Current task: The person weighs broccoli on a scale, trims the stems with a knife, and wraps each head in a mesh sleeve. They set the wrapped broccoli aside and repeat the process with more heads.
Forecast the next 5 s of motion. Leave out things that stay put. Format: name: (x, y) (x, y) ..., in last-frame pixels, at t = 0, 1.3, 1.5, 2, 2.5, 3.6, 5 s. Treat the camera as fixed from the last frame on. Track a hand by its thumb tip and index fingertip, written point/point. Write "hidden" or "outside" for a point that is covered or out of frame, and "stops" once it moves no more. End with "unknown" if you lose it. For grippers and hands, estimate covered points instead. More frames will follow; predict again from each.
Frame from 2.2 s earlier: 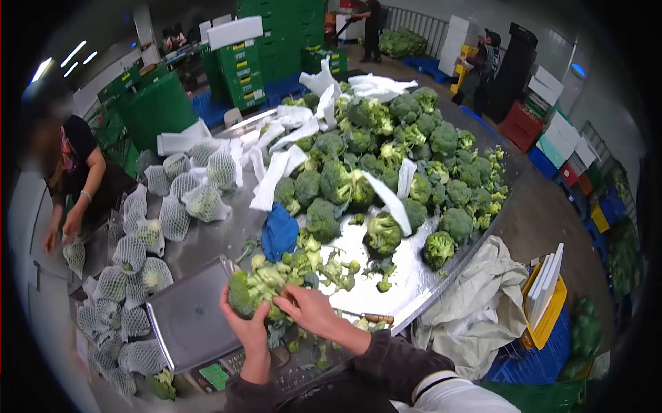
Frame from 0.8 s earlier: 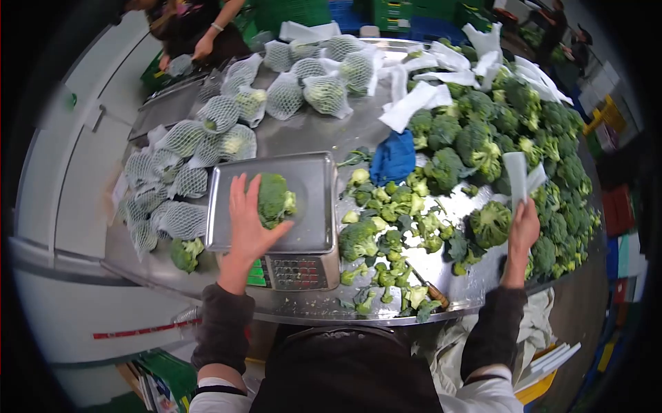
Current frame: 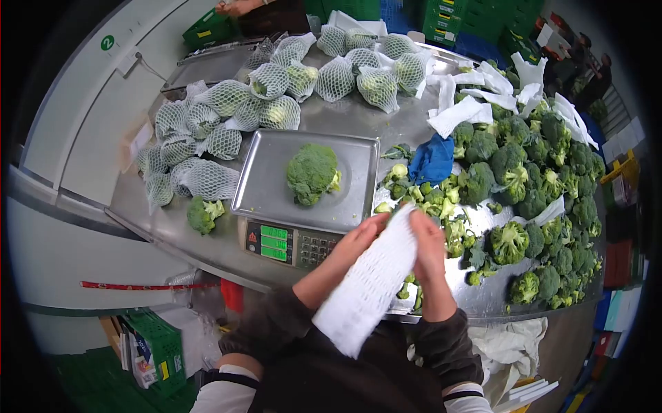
broccoli head: (312, 173) (291, 190) (314, 242) (328, 177) (305, 56) (195, 50) (195, 50)
white foam mesh sleeve: (369, 281) (277, 235) (304, 249) (323, 179) (302, 58) (195, 51) (195, 51)
broccoli head: (510, 170) (510, 170) (510, 170) (510, 170) (510, 170) (336, 159) (291, 165)
white foam mesh sleeve: (549, 212) (549, 212) (549, 212) (549, 212) (549, 212) (555, 209) (385, 246)
left hand: (375, 225)/(387, 218) (266, 189)/(297, 186) (290, 209)/(325, 213) (302, 178)/(321, 172) (278, 63)/(283, 64) (340, 180)/(325, 136) (313, 219)/(315, 222)
right hand: (410, 216)/(401, 209) (330, 208)/(322, 200) (353, 213)/(325, 217) (362, 215)/(352, 217) (470, 219)/(471, 219) (551, 204)/(571, 206) (389, 209)/(369, 201)

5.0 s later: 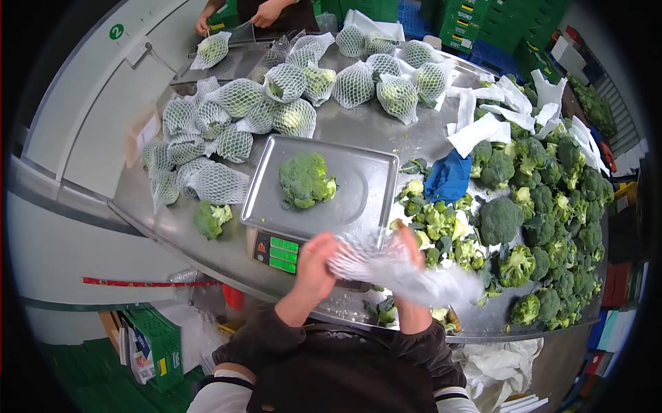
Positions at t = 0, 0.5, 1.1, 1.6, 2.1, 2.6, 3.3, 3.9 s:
broccoli head: (307, 180) (307, 180) (317, 235) (330, 258) (369, 179) (289, 37) (291, 55) (291, 55)
white foam mesh sleeve: (398, 268) (316, 231) (313, 241) (326, 260) (366, 182) (289, 37) (291, 54) (291, 54)
broccoli head: (501, 220) (501, 220) (501, 220) (501, 220) (501, 220) (501, 220) (492, 209) (315, 191)
left hand: (330, 243)/(332, 245) (280, 219)/(284, 218) (263, 194)/(307, 203) (290, 222)/(310, 215) (324, 155)/(335, 148) (288, 48)/(279, 23) (387, 164)/(394, 147) (311, 187)/(295, 160)
right hand: (408, 236)/(387, 224) (349, 206)/(345, 191) (348, 225)/(338, 233) (369, 244)/(357, 243) (398, 180)/(390, 165) (492, 184)/(508, 172) (481, 212)/(501, 201) (444, 176)/(448, 163)

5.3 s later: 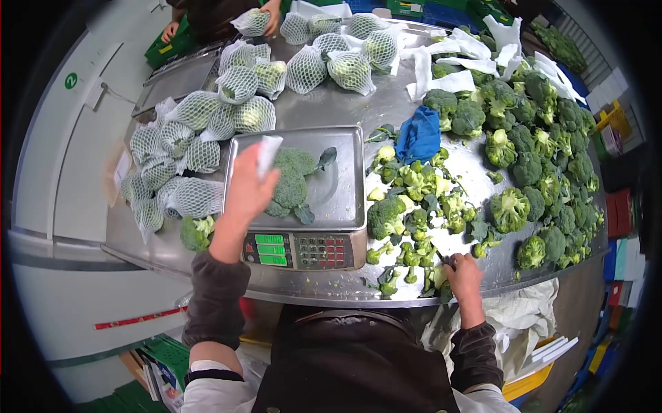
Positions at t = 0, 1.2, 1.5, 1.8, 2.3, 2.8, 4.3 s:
broccoli head: (289, 181) (296, 190) (323, 191) (324, 192) (328, 181) (328, 178) (312, 171)
white foam mesh sleeve: (268, 155) (248, 257) (264, 206) (261, 202) (259, 189) (254, 186) (314, 249)
knife with wooden handle: (448, 262) (461, 246) (409, 239) (383, 217) (380, 201) (369, 194) (453, 245)
left hand: (276, 173)/(264, 143) (257, 182)/(298, 175) (304, 174)/(310, 169) (306, 172)/(314, 166) (315, 156)/(320, 161) (318, 152)/(325, 159) (371, 250)/(383, 230)
right hand: (449, 267)/(455, 261) (466, 262)/(470, 259) (421, 256)/(423, 247) (398, 228)/(402, 221) (407, 210)/(402, 200) (396, 204)/(399, 196) (417, 253)/(443, 203)

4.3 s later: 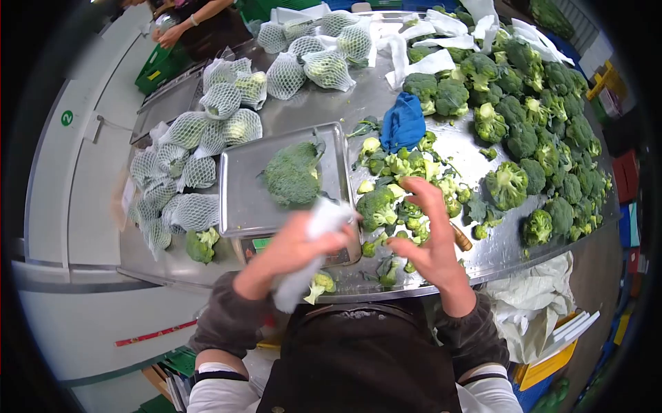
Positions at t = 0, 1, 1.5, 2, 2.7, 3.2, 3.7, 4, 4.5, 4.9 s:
broccoli head: (293, 176) (293, 176) (293, 176) (302, 231) (312, 232) (274, 181) (189, 87) (204, 83) (198, 87) (198, 87)
white foam mesh sleeve: (313, 248) (328, 277) (302, 192) (281, 241) (305, 233) (264, 176) (189, 85) (205, 82) (198, 87) (198, 87)
broccoli head: (507, 185) (507, 185) (507, 185) (507, 185) (507, 185) (507, 185) (507, 185) (507, 185) (498, 169) (313, 194)
left hand: (342, 240)/(356, 220) (292, 222)/(299, 220) (267, 195)/(264, 190) (253, 204)/(285, 196) (270, 219)/(295, 207) (238, 198)/(243, 173) (186, 100)/(172, 90) (203, 100)/(193, 86) (319, 166)/(315, 134) (303, 195)/(303, 174)
right hand: (391, 239)/(410, 184) (337, 257)/(325, 258) (337, 166)/(332, 151) (309, 202)/(308, 229) (349, 199)/(330, 207) (286, 188)/(290, 156) (318, 197)/(316, 192) (410, 203)/(418, 192) (493, 175)/(516, 161) (393, 207)/(403, 163)

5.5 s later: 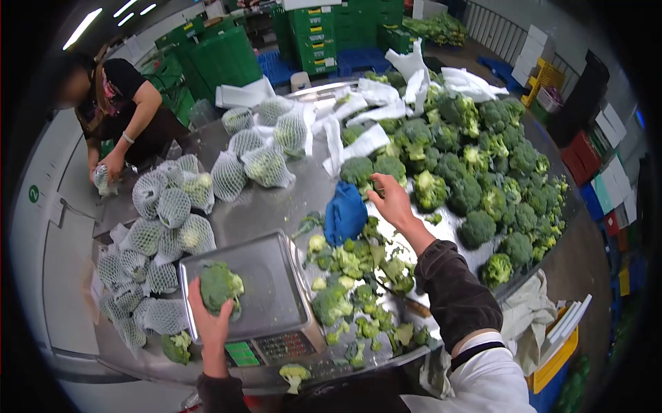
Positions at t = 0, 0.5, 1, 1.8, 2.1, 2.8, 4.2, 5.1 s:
white foam mesh sleeve: (334, 142) (334, 142) (334, 142) (334, 142) (334, 142) (334, 142) (334, 142) (301, 171)
mesh-wrapped broccoli: (291, 133) (291, 133) (288, 134) (267, 153) (265, 154) (253, 157) (245, 149) (245, 149)
mesh-wrapped broccoli: (274, 110) (274, 110) (274, 110) (274, 110) (274, 110) (294, 151) (248, 198) (249, 202)
mesh-wrapped broccoli: (268, 166) (268, 166) (271, 167) (214, 215) stops
bunch of white foam sleeves: (306, 117) (306, 117) (306, 117) (306, 117) (295, 128) (342, 185) (384, 126) (384, 126)
left hand: (228, 306)/(197, 280) (200, 249)/(173, 215) (272, 169)/(267, 150) (263, 154)/(264, 138) (260, 159)/(261, 141) (246, 163)/(245, 141) (254, 203)/(251, 184) (263, 191)/(253, 170)
right hand: (369, 193)/(373, 177) (320, 150)/(325, 133) (286, 139)/(305, 118) (290, 137)/(288, 131) (275, 140)/(273, 130) (341, 192)/(329, 190) (279, 127)/(275, 120) (284, 162)/(293, 161)

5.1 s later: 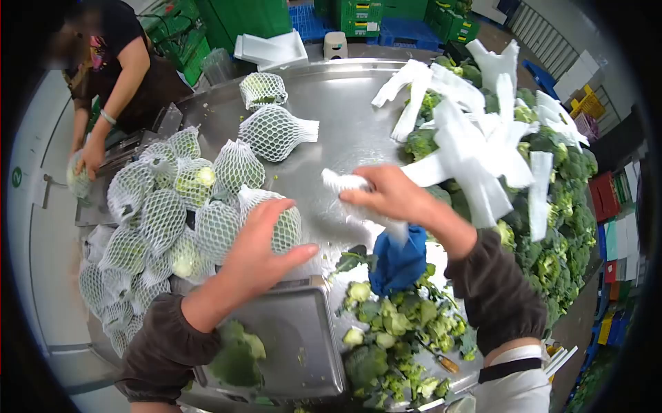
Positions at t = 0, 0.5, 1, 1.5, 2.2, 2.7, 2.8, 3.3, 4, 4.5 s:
broccoli head: (237, 354) (237, 354) (237, 354) (237, 354) (237, 354) (231, 341) (227, 353) outside (192, 387) (68, 229)
white foam mesh sleeve: (357, 193) (372, 397) outside outside outside (237, 347) (236, 367) outside (204, 368) (68, 227)
left hand: (311, 255)/(292, 206) outside/(378, 400) outside outside/(317, 412) outside (201, 353)/(212, 352) (186, 362)/(200, 353) (226, 406)/(250, 406) (184, 408)/(164, 368) (84, 245)/(71, 235)
right hand: (346, 197)/(356, 190) outside/(398, 395) outside/(383, 409) outside outside (247, 373)/(243, 355) (244, 411)/(243, 397) (288, 412)/outside outside/(204, 369) (239, 380)/(238, 354)

